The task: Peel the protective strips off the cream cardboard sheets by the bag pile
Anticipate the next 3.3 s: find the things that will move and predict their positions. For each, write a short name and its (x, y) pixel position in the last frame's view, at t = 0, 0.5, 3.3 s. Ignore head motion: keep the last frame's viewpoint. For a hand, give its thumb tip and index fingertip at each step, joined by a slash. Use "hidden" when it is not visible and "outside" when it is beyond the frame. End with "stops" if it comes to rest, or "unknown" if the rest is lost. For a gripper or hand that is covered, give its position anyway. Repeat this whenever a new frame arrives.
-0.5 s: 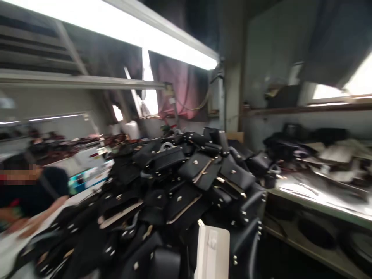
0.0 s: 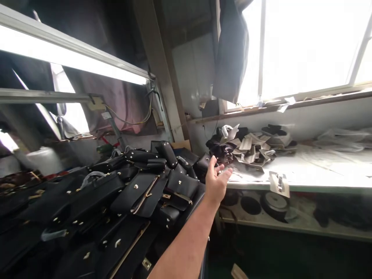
left hand: (232, 169)/(215, 157) outside unknown

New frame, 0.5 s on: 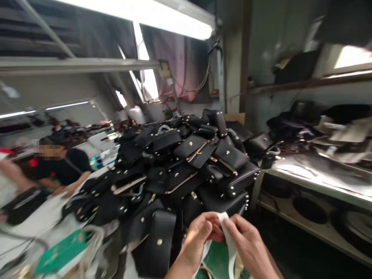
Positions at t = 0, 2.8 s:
bunch of cream strips: (227, 239) (155, 251)
right hand: (224, 222)/(228, 241) (151, 229)/(157, 242)

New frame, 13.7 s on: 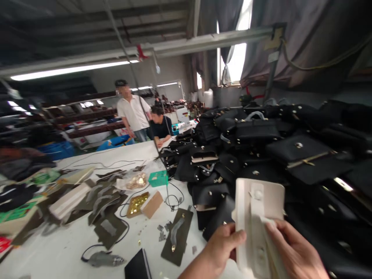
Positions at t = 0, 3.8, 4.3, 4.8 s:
olive and cream panel with handle: (177, 236) (178, 231) (187, 230) (235, 258)
bunch of cream strips: (273, 250) hidden hidden (260, 271)
left hand: (248, 236)/(251, 235) (187, 243)/(182, 219) (188, 250)/(190, 225) (223, 229)/(226, 222)

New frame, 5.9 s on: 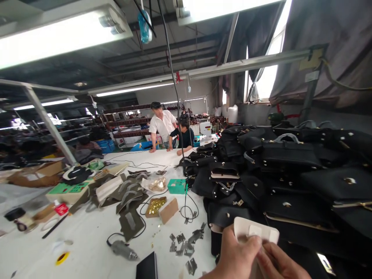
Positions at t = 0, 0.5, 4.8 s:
olive and cream panel with handle: (256, 244) (252, 266) (179, 230)
bunch of cream strips: (273, 277) (272, 278) (181, 254)
small shallow cardboard box: (169, 211) (169, 211) (173, 220)
left hand: (258, 240)/(248, 228) (242, 222)/(241, 220) (172, 237)/(175, 231)

